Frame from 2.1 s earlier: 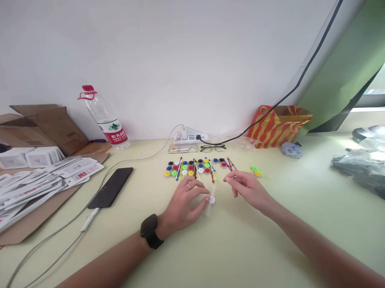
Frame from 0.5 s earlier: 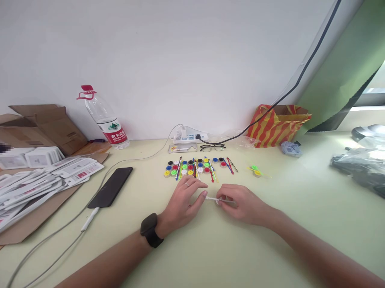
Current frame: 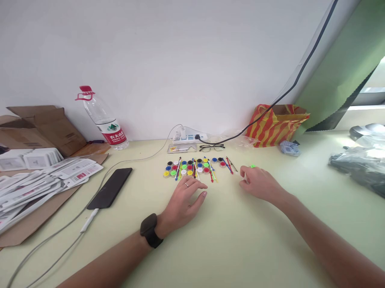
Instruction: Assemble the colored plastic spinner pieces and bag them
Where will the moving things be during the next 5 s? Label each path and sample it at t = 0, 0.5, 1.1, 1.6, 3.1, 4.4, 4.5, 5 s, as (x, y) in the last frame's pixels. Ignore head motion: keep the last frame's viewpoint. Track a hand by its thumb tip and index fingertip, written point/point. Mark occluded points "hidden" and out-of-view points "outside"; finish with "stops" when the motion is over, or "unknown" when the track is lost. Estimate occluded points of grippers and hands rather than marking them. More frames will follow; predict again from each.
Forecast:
white plastic spinner: (245, 178) (249, 176) (254, 172) stops
red spinner arrow: (229, 166) (229, 166) (229, 166) (229, 165) (234, 164) (235, 170) (235, 170) (231, 183)
red round spinner base: (223, 164) (223, 164) (223, 164) (223, 164) (223, 164) (225, 170) (225, 172) (220, 191)
left hand: (204, 193)/(209, 191) (204, 194)/(208, 191) (204, 195)/(209, 191) (204, 197)/(207, 200) (206, 203)/(209, 205) (206, 203)/(209, 205) (206, 203)/(209, 205) (209, 207)/(210, 197)
right hand: (247, 183)/(245, 181) (245, 171)/(243, 168) (234, 181)/(234, 184) (232, 181)/(232, 181) (241, 167)/(238, 166) (244, 170)/(240, 173) (245, 170)/(241, 174) (240, 178)/(239, 183)

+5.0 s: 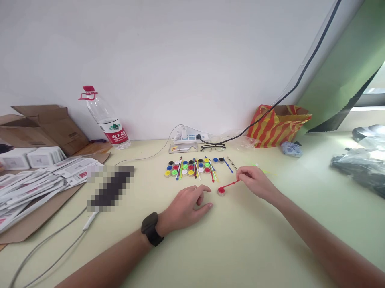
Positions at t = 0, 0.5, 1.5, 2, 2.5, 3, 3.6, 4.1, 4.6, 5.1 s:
red spinner arrow: (232, 183) (218, 194) (209, 202) (206, 203) (207, 203) stops
red round spinner base: (221, 190) (206, 201) (210, 204) stops
left hand: (210, 206)/(211, 197) (212, 209)/(210, 203) (214, 209)/(210, 208) (214, 210)/(210, 209) (212, 207)/(212, 205) (214, 213)/(210, 213) (201, 187)/(202, 187) (198, 183)/(196, 190) stops
right hand: (241, 178)/(240, 184) (227, 189)/(226, 192) (219, 198)/(220, 198) (217, 203)/(215, 201) (218, 203)/(215, 202) (218, 205)/(216, 205) (218, 191)/(216, 191) (230, 177)/(231, 181) (230, 183)/(228, 179) (229, 183)/(226, 177)

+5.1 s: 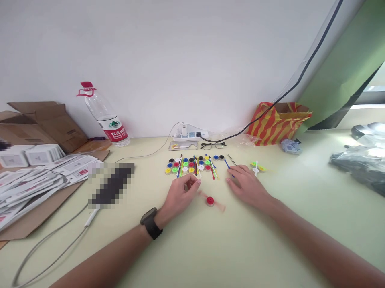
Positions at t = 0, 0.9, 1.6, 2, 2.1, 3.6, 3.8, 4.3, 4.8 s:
red spinner arrow: (210, 200) (210, 200) (210, 200) (210, 200) (210, 200) (210, 200) (211, 201) (221, 204) (223, 197)
red round spinner base: (210, 201) (210, 201) (210, 201) (210, 201) (210, 201) (210, 201) (210, 201) (220, 205) (224, 198)
blue spinner arrow: (227, 164) (227, 167) (233, 164) (228, 162) (228, 162) (237, 177) (231, 180) (218, 186) (217, 190)
blue round spinner base: (216, 158) (216, 158) (216, 158) (217, 158) (216, 158) (230, 184) (223, 186) (208, 188) (209, 191)
left hand: (200, 181)/(197, 189) (200, 182)/(197, 189) (200, 182)/(197, 189) (200, 182)/(197, 189) (200, 182)/(197, 189) (204, 188)/(203, 191) (208, 195)/(207, 195) (213, 209)/(221, 200) (208, 194)/(214, 188)
right hand: (230, 180)/(227, 174) (237, 171)/(229, 172) (239, 169)/(229, 167) (235, 170)/(226, 166) (234, 170)/(225, 167) (248, 172)/(248, 179) (243, 175)/(240, 182) (232, 185)/(226, 190) (225, 197)/(225, 200)

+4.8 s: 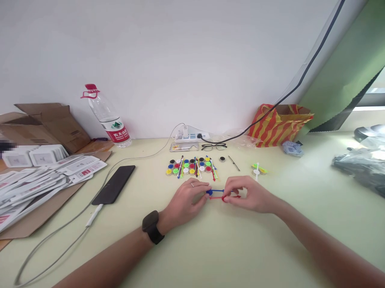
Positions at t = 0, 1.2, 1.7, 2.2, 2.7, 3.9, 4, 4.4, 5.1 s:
red spinner arrow: (224, 198) (252, 170) stops
red round spinner base: (225, 199) (252, 171) stops
blue spinner arrow: (217, 191) (215, 190) (208, 194) (210, 195) (214, 197) (213, 197) (213, 197) (214, 197) (215, 198)
blue round spinner base: (209, 193) (211, 196) (212, 197) (213, 198) (214, 198) (213, 197) (213, 197) (214, 198) (214, 202)
left hand: (208, 196)/(215, 189) (211, 202)/(211, 176) (211, 200)/(214, 195) (211, 200)/(216, 198) (212, 205)/(214, 204) (206, 192)/(210, 187) (208, 194)/(213, 190) (210, 201)/(218, 199) (212, 209)/(219, 203)
right hand: (226, 199)/(225, 202) (224, 190)/(220, 186) (214, 192)/(216, 191) (215, 194)/(217, 191) (217, 196)/(217, 195) (233, 168)/(230, 181) (230, 171)/(229, 182) (223, 183)/(223, 186) (221, 189)/(218, 187)

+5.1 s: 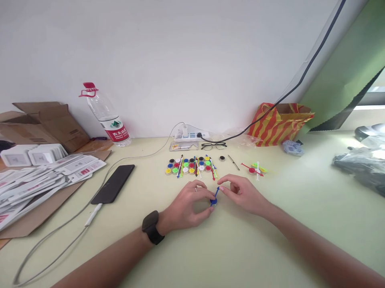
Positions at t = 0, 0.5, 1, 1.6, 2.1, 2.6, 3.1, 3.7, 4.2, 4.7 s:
left hand: (211, 208)/(218, 202) (208, 201)/(216, 198) (211, 204)/(215, 199) (213, 205)/(210, 204) (212, 203)/(212, 193) (204, 185)/(205, 184) (200, 181)/(203, 183) stops
right hand: (221, 189)/(218, 187) (219, 198)/(216, 200) (216, 202)/(212, 202) (215, 203)/(212, 203) (217, 190)/(214, 186) (233, 167)/(229, 176) (233, 178)/(232, 176) (233, 172)/(233, 169) (234, 173)/(233, 171) (234, 171)/(236, 173)

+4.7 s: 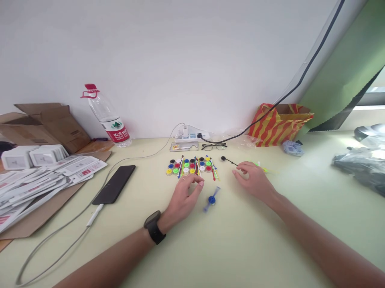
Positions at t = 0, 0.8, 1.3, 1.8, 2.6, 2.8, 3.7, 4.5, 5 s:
black spinner arrow: (232, 162) (235, 164) (235, 159) (238, 164) (234, 167) (235, 167) (221, 192) (209, 198) (212, 197)
black round spinner base: (223, 158) (227, 166) (227, 166) (227, 166) (227, 166) (227, 166) (213, 197) stops
left hand: (202, 182)/(204, 185) (202, 183)/(204, 185) (202, 183)/(204, 185) (202, 183)/(204, 185) (202, 183)/(204, 185) (205, 186)/(205, 189) (213, 202)/(217, 195) (212, 201)/(215, 200) (212, 200)/(214, 204)
right hand: (235, 172)/(237, 173) (243, 164)/(251, 172) (242, 167)/(242, 164) (241, 170)/(240, 169) (240, 170)/(236, 171) (240, 171)/(235, 172) (229, 190)/(224, 195) (216, 195)/(215, 191) (219, 194)/(220, 188)

